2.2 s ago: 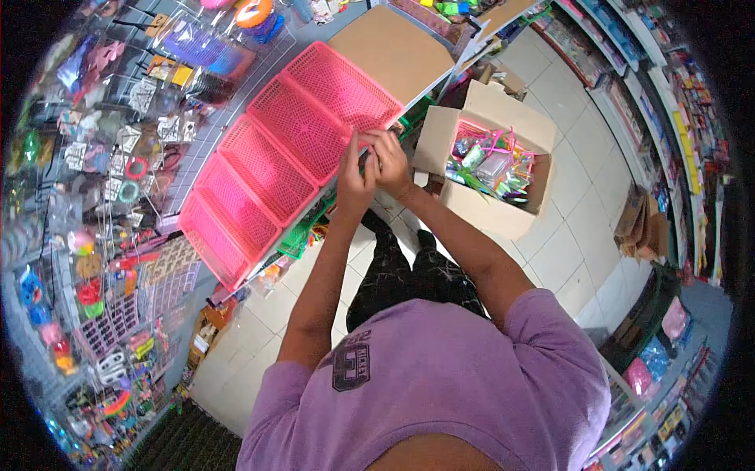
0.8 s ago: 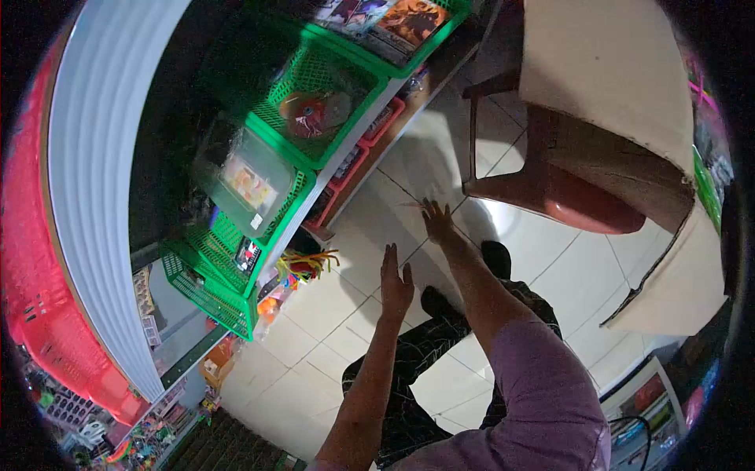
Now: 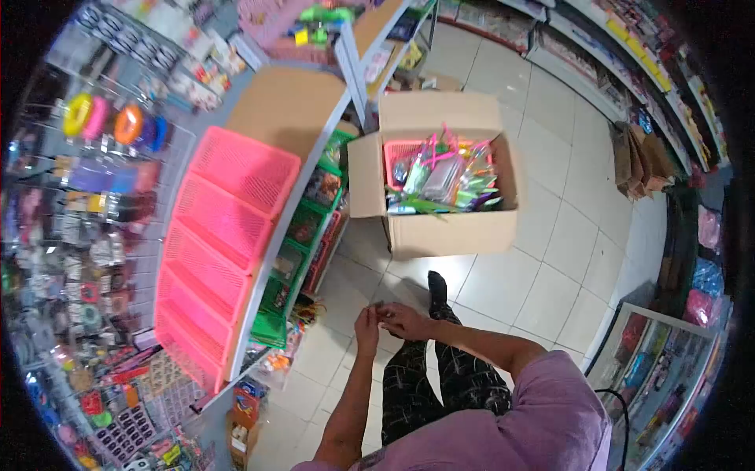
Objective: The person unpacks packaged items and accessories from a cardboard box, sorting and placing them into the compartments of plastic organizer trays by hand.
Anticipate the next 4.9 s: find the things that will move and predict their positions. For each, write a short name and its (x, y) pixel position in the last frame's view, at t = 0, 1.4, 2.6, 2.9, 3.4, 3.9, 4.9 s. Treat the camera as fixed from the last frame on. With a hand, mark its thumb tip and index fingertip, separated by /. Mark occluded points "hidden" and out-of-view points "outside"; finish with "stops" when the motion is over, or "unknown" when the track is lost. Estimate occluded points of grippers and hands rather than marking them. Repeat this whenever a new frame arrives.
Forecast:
bunch of pink pens: (439, 150) (432, 149) (415, 115) (319, 136) (238, 164) (230, 182) (248, 153)
left hand: (372, 307)/(379, 305) (407, 166)/(409, 161) (378, 113)/(386, 122) (294, 141)/(312, 142) (230, 177)/(240, 176) (215, 192)/(220, 188) (249, 184)/(252, 178)
right hand: (384, 325)/(377, 316) (443, 150)/(455, 134) (444, 104)/(442, 108) (321, 125)/(326, 126) (232, 152)/(238, 154) (257, 182)/(260, 177) (241, 144)/(243, 148)

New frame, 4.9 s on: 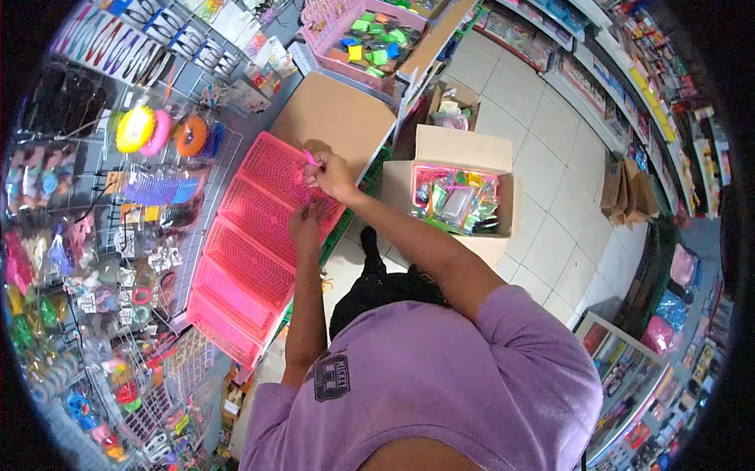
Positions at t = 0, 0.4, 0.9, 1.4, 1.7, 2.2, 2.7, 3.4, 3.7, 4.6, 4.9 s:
bunch of pink pens: (314, 177) (304, 195) (315, 185) stops
pair of pink pens: hidden hidden hidden hidden hidden hidden hidden (395, 181) (368, 185) (317, 184) hidden
left hand: (315, 206)/(317, 199) (303, 196)/(294, 189) (318, 190)/(302, 179) (409, 189)/(411, 181) (428, 198)/(428, 193) (421, 198)/(426, 193) (414, 200)/(419, 195) (394, 180)/(391, 176) (331, 179)/(327, 177) (324, 184)/(317, 175) (395, 179)/(395, 172)
right hand: (307, 168)/(309, 171) (313, 193)/(313, 187) (379, 184)/(374, 178) (462, 182)/(465, 171) (461, 183)/(462, 178) (454, 184)/(459, 180) (447, 186)/(450, 187) (402, 193)/(403, 186) (359, 175)/(361, 172) (329, 182)/(324, 173) (442, 184)/(456, 175)

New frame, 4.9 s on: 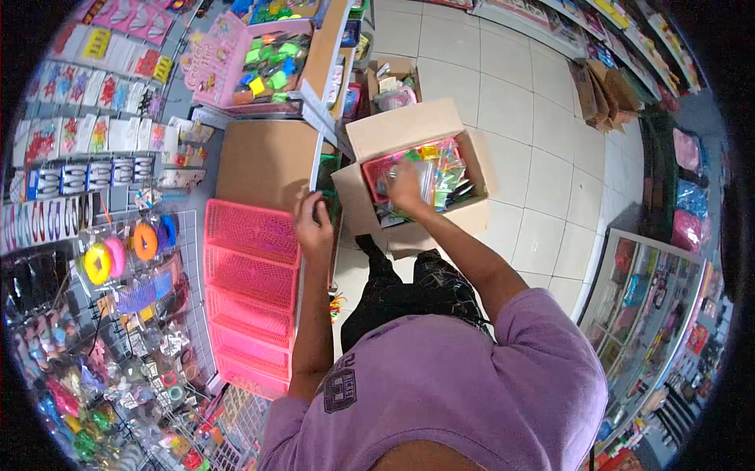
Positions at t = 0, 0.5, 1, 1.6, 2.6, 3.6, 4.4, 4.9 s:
clear case of colorful pens: (423, 180) (427, 174) (433, 178) (312, 210) (242, 345) (225, 275) stops
left hand: (322, 203)/(320, 196) (402, 191)/(399, 185) (394, 193)/(401, 198) (288, 213)/(314, 179) (248, 350)/(250, 341) (229, 286)/(224, 282) (297, 220)/(285, 207) (397, 210)/(400, 209)
right hand: (387, 177)/(399, 162) (409, 193)/(435, 180) (422, 195)/(440, 160) (351, 218)/(353, 177) (258, 358)/(241, 343) (235, 282)/(226, 272) (318, 218)/(305, 197) (414, 215)/(417, 206)

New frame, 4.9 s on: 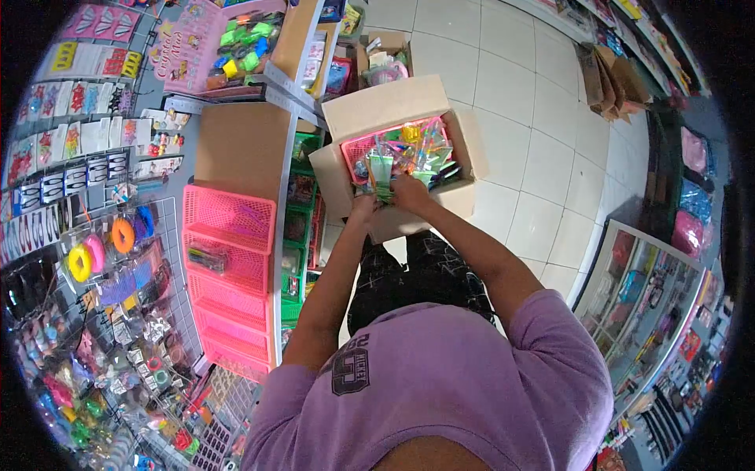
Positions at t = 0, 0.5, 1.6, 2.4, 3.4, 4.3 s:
bunch of green pens: (382, 193) (381, 193) (382, 200) (320, 262) (219, 281) (215, 291)
small green packaged pen: hidden hidden hidden hidden (376, 167) (236, 237)
left hand: (375, 193)/(379, 192) (383, 191)/(389, 188) (370, 184)/(385, 183) (309, 232)/(307, 218) (226, 247)/(222, 233) (226, 262)/(228, 254)
right hand: (393, 198)/(396, 189) (394, 198)/(396, 195) (388, 203)/(393, 195) (369, 169)/(376, 155) (381, 185)/(385, 181) (234, 246)/(236, 234)

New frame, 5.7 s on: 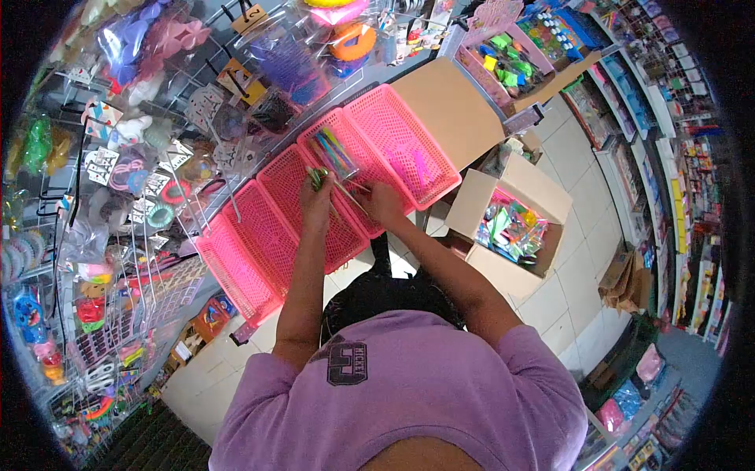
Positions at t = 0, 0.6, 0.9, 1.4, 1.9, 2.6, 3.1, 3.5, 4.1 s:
left hand: (330, 174)/(329, 174) (335, 169)/(332, 170) (326, 174)/(324, 175) (348, 174)/(346, 174) (351, 175)/(352, 172) (338, 179)/(338, 172) stops
right hand: (357, 195)/(363, 191) (370, 204)/(373, 200) (377, 200)/(377, 192) (398, 182)/(398, 166) (385, 201)/(387, 198) (372, 198)/(377, 198) (355, 203)/(365, 200) (359, 202)/(367, 201) (370, 203)/(373, 194)

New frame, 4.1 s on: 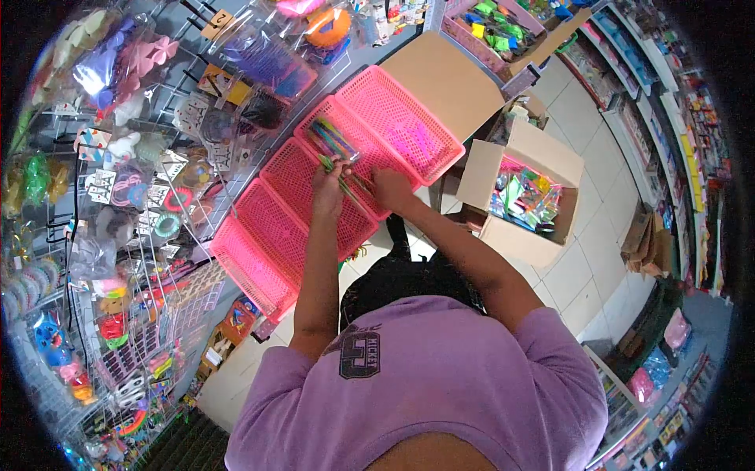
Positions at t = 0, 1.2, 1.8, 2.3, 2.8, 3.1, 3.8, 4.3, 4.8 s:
bunch of green pens: (339, 177) (356, 170) (328, 173) (332, 171) (342, 173) (350, 160) (336, 167) stops
green pen with white tip: hidden (372, 157) (363, 180) (360, 178) hidden hidden hidden hidden hidden
left hand: (338, 162)/(339, 156) (350, 152)/(348, 137) (326, 159)/(324, 145) (331, 159)/(326, 145) (339, 158)/(338, 146) (352, 150)/(347, 133) (323, 157)/(326, 158) stops
right hand: (375, 185)/(378, 175) (375, 166)/(377, 148) (373, 187)/(378, 180) (370, 183)/(375, 180) (374, 169)/(373, 159) (369, 179)/(369, 172) (399, 181)/(401, 178) (387, 188)/(391, 188) (384, 187)/(386, 185)

